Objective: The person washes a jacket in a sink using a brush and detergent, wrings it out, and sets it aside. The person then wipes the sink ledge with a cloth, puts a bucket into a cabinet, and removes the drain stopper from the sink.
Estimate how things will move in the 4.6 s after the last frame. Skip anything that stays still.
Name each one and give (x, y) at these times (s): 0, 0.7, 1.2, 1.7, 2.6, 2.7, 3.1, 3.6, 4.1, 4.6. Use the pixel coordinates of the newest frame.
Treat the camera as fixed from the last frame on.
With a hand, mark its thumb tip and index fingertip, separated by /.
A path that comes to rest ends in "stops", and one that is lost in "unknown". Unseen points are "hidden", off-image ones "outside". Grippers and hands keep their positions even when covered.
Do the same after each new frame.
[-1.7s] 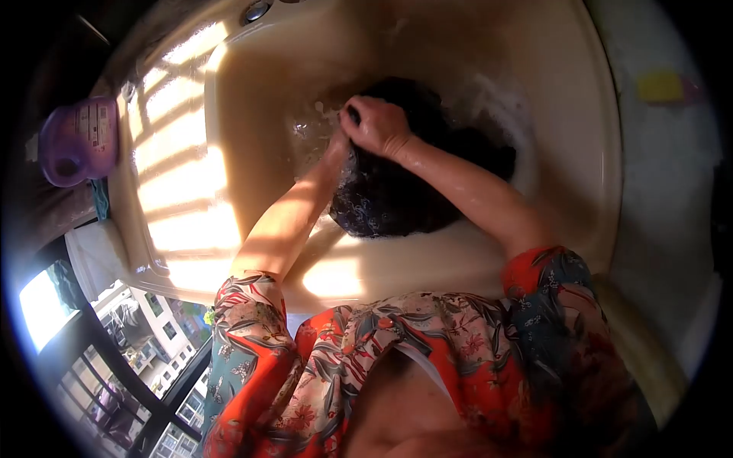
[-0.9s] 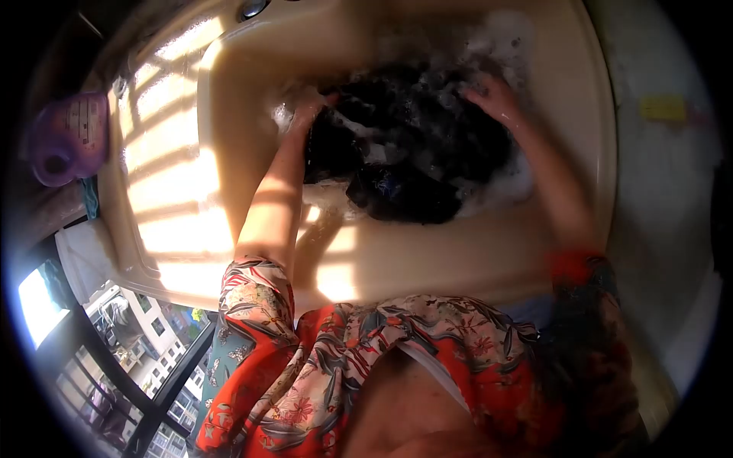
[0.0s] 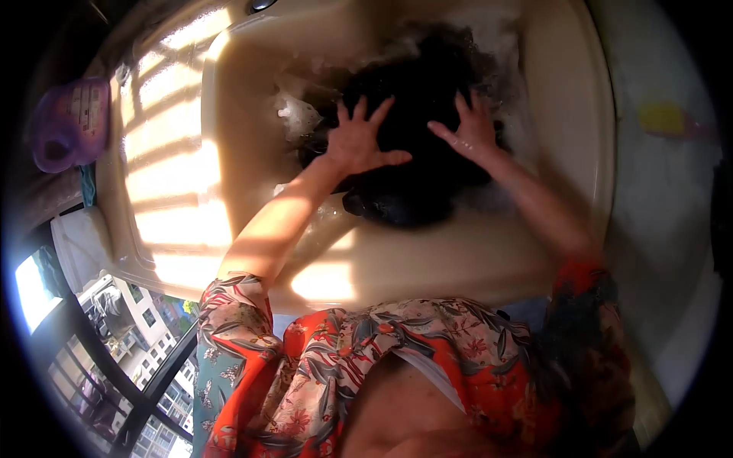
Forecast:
black jacket: (412, 132) (397, 145) (395, 148) (423, 143) (403, 174) (414, 181) (407, 154) (429, 168) (420, 164) (433, 168)
left hand: (398, 156)/(380, 102) (358, 96)/(367, 98) (340, 120)/(336, 116) (401, 123)/(384, 106) (402, 172)/(412, 114) (399, 171)/(403, 125) (379, 111)/(368, 82) (423, 210)/(430, 145) (404, 126)/(397, 100) (381, 110)/(385, 104)
right hand: (442, 118)/(460, 87) (403, 124)/(413, 107) (447, 85)/(458, 74) (442, 95)/(442, 81) (424, 130)/(430, 102) (426, 135)/(431, 113) (454, 80)/(456, 73) (439, 190)/(443, 171) (419, 103)/(433, 95) (361, 153)/(370, 137)

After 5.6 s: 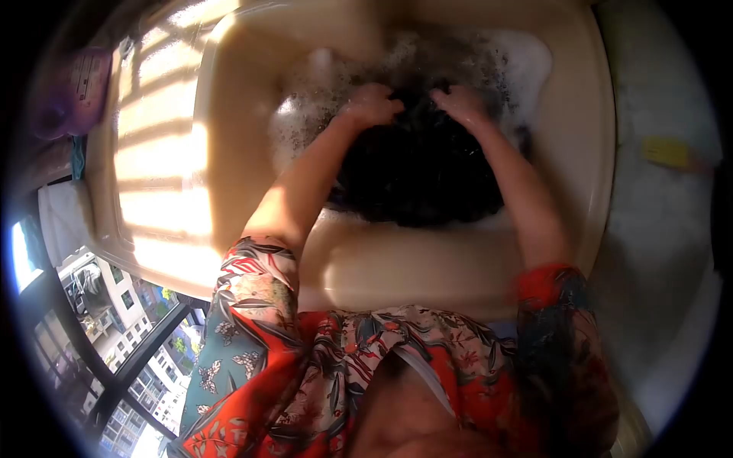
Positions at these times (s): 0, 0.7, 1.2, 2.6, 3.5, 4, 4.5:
black jacket: (418, 163) (426, 175) (413, 170) (393, 165) (402, 136) (401, 165) (374, 172)
left hand: (395, 106)/(388, 100) (409, 193)/(407, 169) (389, 122)/(379, 110) (394, 171)/(398, 129) (346, 185)/(356, 136) (349, 158)/(358, 121) (343, 169)/(370, 88)
right hand: (440, 95)/(451, 96) (426, 204)/(430, 175) (433, 119)/(443, 120) (457, 81)/(439, 74) (453, 31)/(441, 32) (434, 49)/(417, 42) (424, 60)/(404, 34)

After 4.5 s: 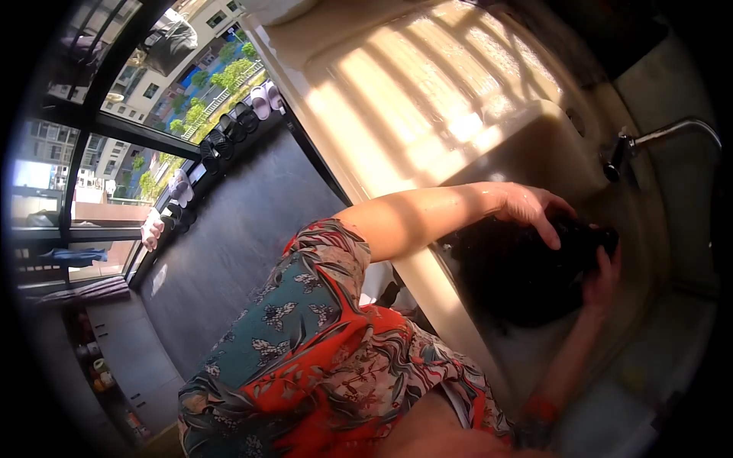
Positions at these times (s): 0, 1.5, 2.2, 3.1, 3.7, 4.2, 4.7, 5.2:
black jacket: (533, 266) (619, 276) (513, 288) (501, 285) (613, 286) (589, 293) (616, 290) (598, 269)
left hand: (555, 256)/(575, 234) (614, 274)/(639, 243) (496, 289)/(521, 262) (466, 260)/(475, 257) (509, 229)/(528, 221) (504, 236)/(530, 218) (524, 276)/(571, 217) (632, 284)/(641, 249)

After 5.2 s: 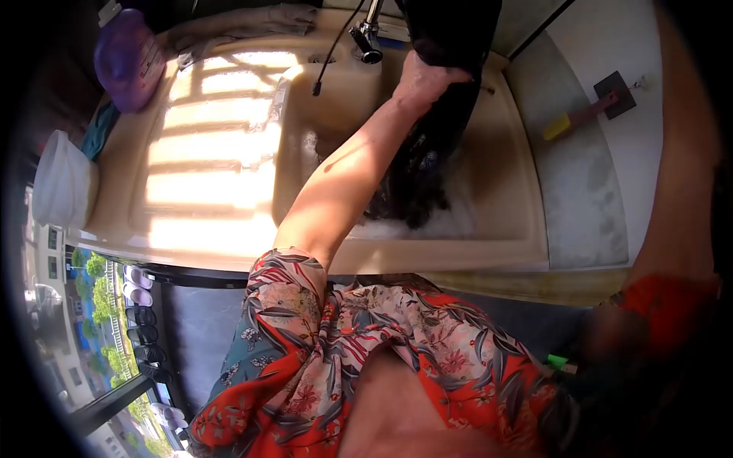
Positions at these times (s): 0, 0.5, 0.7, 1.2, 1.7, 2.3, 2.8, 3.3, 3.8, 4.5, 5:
black jacket: (441, 97) (390, 123) (411, 102) (396, 137) (425, 128) (434, 126) (411, 210) (407, 187) (438, 146) (417, 182) (424, 164)
left hand: (473, 77)/(455, 57) (386, 31)/(383, 19) (437, 12)/(435, 8) (417, 33)/(415, 31) (419, 93)/(429, 111) (416, 152)/(426, 150) (426, 181)/(420, 185) (415, 127)/(426, 141) (414, 127)/(428, 132) (449, 157)/(431, 157) (456, 145)/(433, 144)

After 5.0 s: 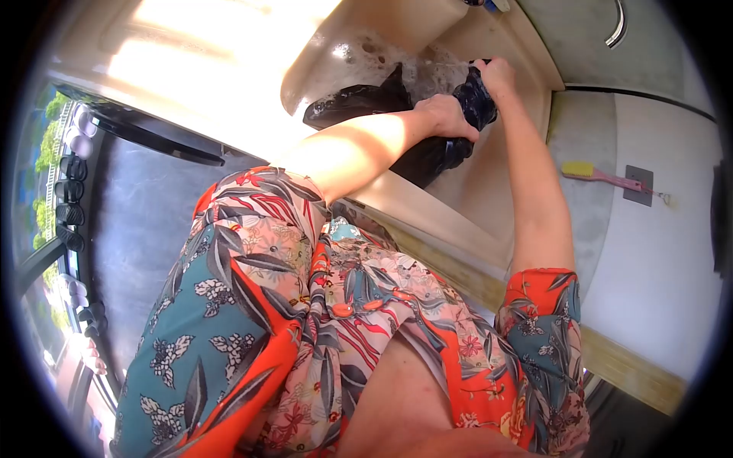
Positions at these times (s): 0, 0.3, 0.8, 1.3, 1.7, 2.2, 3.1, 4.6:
black jacket: (426, 135) (427, 138) (473, 95) (502, 108) (539, 117) (504, 102) (499, 109) (471, 119)
left hand: (474, 140)/(449, 122) (478, 139)/(453, 121) (527, 87)/(514, 65) (541, 141)/(531, 49) (497, 153)/(512, 102) (476, 155)/(481, 86) (485, 91)/(486, 104) (452, 153)/(459, 138)
right hand: (474, 60)/(486, 65) (477, 60)/(490, 64) (478, 133)/(474, 92) (525, 115)/(516, 96) (500, 111)/(487, 94) (416, 80)/(407, 68) (511, 141)/(503, 126) (492, 83)/(497, 71)

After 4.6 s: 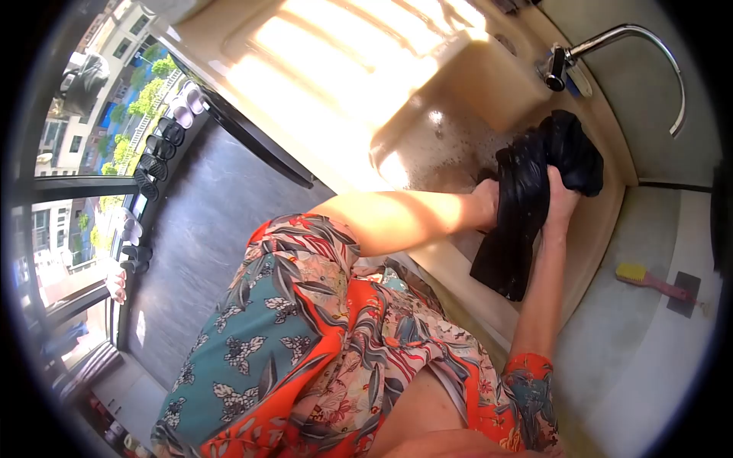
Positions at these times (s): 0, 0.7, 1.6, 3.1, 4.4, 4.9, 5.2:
black jacket: (533, 195) (566, 227) (556, 226) (540, 230) (548, 204) (553, 216) (554, 199)
grey cloth: outside outside outside outside (326, 27) outside (351, 27)
left hand: (511, 224)/(520, 211) (322, 26)/(305, 1) outside (475, 29)/(476, 10) (337, 40)/(350, 8) (430, 21)/outside (379, 75)/(398, 44)
right hand: (556, 163)/(561, 152) (626, 238)/(620, 218) (607, 245)/(621, 240) (605, 255)/(609, 241) (609, 227)/(613, 213) (616, 238)/(618, 221) (627, 227)/(625, 207)

